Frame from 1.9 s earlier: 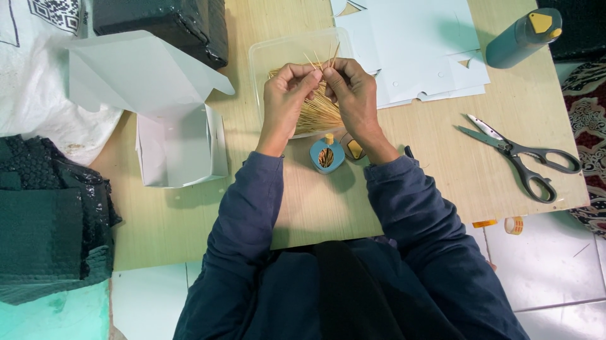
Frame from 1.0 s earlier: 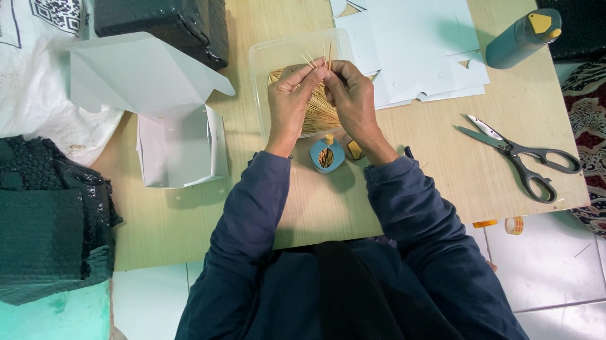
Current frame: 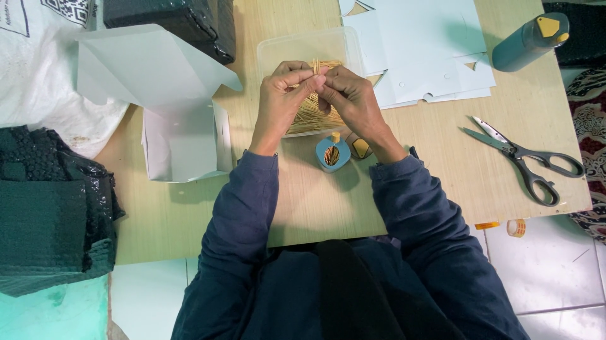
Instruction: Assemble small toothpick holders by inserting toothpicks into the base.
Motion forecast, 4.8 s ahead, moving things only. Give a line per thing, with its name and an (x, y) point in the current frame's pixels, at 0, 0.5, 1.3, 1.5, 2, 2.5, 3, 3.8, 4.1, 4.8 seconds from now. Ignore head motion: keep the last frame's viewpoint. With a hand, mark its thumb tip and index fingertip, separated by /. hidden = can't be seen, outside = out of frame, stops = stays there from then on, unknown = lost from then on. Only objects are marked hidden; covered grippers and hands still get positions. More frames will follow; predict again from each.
small bunch of wooden toothpicks: (316, 72) (319, 115) (344, 165) (343, 168) (343, 169) (346, 168) hidden hidden hidden hidden
left hand: (322, 80)/(323, 81) (325, 127)/(327, 129) (333, 163)/(340, 153) (337, 169)/(344, 158) (339, 174)/(345, 162) (342, 168)/(344, 157) (302, 83)/(301, 55) (300, 90)/(298, 63) (304, 89)/(303, 63) (316, 85)/(320, 80)
right hand: (316, 85)/(319, 107) (323, 109)/(320, 101) (350, 162)/(352, 162) (346, 168)/(348, 165) (345, 168)/(352, 167) (350, 165)/(352, 162) (333, 66)/(329, 70) (339, 91)/(337, 92) (338, 81)/(337, 83) (327, 88)/(323, 84)

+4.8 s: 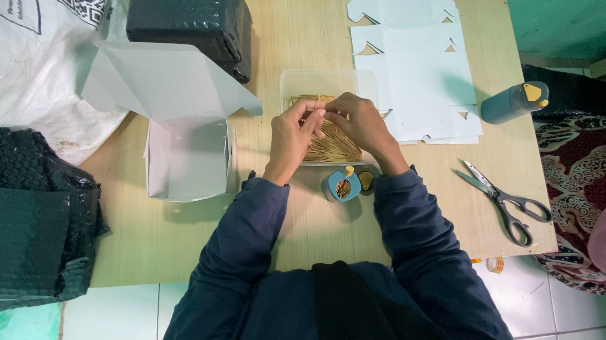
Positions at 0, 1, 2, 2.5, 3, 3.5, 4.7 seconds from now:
small bunch of wooden toothpicks: (319, 104) (316, 96) (317, 94) (317, 92) (317, 86) (319, 87) (312, 80)
left hand: (320, 111)/(324, 107) (318, 106)/(321, 98) (319, 101)/(323, 100) (319, 99)/(323, 98) (317, 98)/(321, 95) (319, 98)/(324, 96) (311, 88)/(316, 91)
right hand: (328, 115)/(324, 110) (334, 101)/(333, 97) (328, 111)/(326, 106) (327, 120)/(328, 121) (336, 107)/(328, 79) (331, 108)/(326, 85) (323, 119)/(331, 120)

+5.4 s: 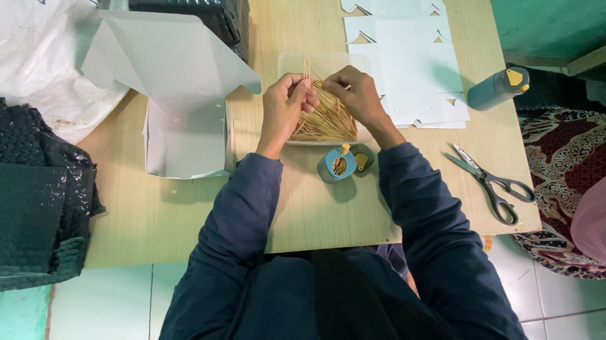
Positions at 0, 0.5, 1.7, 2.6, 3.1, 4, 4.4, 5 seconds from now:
small bunch of wooden toothpicks: (307, 71) (309, 69) (328, 88) (355, 123) (351, 171) (348, 171) (348, 171) hidden
left hand: (305, 79)/(312, 82) (310, 80)/(314, 80) (326, 94)/(328, 97) (357, 136)/(352, 139) (348, 179)/(349, 176) (339, 190)/(342, 175) (341, 188)/(345, 177) (312, 105)/(323, 99)
right hand: (326, 83)/(325, 87) (325, 85)/(325, 89) (335, 84)/(338, 83) (359, 118)/(361, 120) (354, 170)/(356, 167) (362, 170)/(353, 168) (357, 171)/(351, 167) (319, 123)/(321, 122)

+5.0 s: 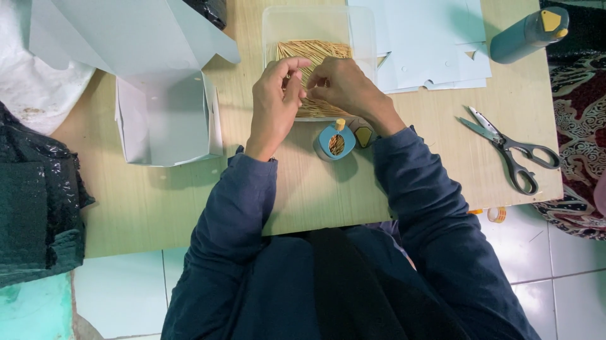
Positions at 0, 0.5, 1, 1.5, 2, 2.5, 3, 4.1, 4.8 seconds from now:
small bunch of wooden toothpicks: hidden hidden hidden (315, 45) (323, 39) (309, 67) (281, 55) (306, 59) (304, 58)
left hand: (296, 73)/(310, 65) (293, 74)/(306, 65) (294, 74)/(306, 65) (295, 73)/(306, 63) (315, 79)/(315, 86) (311, 72)/(311, 77) (291, 61)/(288, 69) (310, 73)/(310, 76) (305, 71)/(308, 74)
right hand: (309, 92)/(312, 90) (320, 69)/(317, 70) (320, 97)/(324, 94) (316, 59)/(316, 67) (324, 55)/(323, 62) (310, 76)/(313, 82) (324, 96)/(323, 99) (324, 57)/(325, 56) (316, 70)/(317, 75)

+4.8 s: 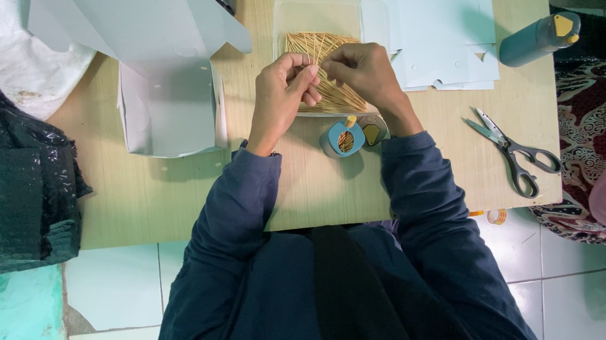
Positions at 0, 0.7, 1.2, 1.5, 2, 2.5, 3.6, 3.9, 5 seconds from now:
small bunch of wooden toothpicks: (313, 52) (321, 59) (333, 68) (357, 108) (361, 133) (346, 140) (336, 143) (337, 136) hidden
left hand: (314, 66)/(317, 69) (323, 67)/(322, 70) (331, 79)/(334, 73) (357, 113)/(356, 111) (362, 142)/(362, 141) (336, 135)/(344, 132) (328, 138)/(336, 134) (326, 136)/(333, 132) (309, 33)/(303, 42)
right hand: (324, 64)/(325, 71) (320, 75)/(322, 77) (330, 80)/(335, 83) (355, 117)/(352, 113) (365, 130)/(367, 124) (352, 140)/(351, 140) (338, 140)/(343, 133) (344, 129)/(348, 115) outside

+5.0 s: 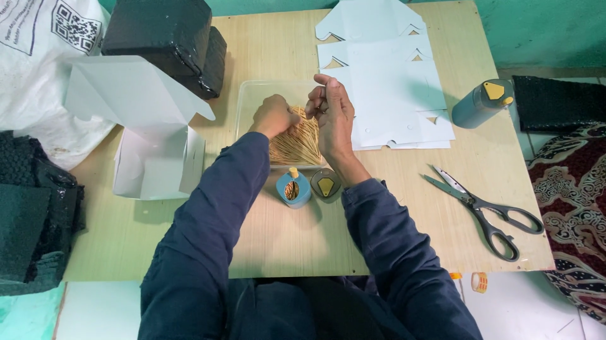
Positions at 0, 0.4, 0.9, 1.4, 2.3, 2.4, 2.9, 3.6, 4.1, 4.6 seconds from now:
small bunch of wooden toothpicks: hidden hidden hidden hidden (304, 90) (308, 88) (321, 77) (314, 83) (309, 83) (306, 83)
left hand: (296, 118)/(291, 124) (289, 114)/(281, 123) (298, 109)/(293, 114) (304, 112)/(291, 121) (301, 86)/(299, 88) (306, 86)/(303, 88) (312, 123)/(312, 117) (293, 84)/(292, 84) (294, 79)/(297, 73) (270, 118)/(275, 119)
right hand: (336, 83)/(319, 76) (332, 81)/(314, 76) (323, 84)/(312, 79) (324, 84)/(314, 79) (301, 99)/(299, 100) (305, 96)/(300, 98) (318, 92)/(309, 87) (309, 99)/(309, 92) (307, 98)/(306, 97) (306, 98)/(304, 97)

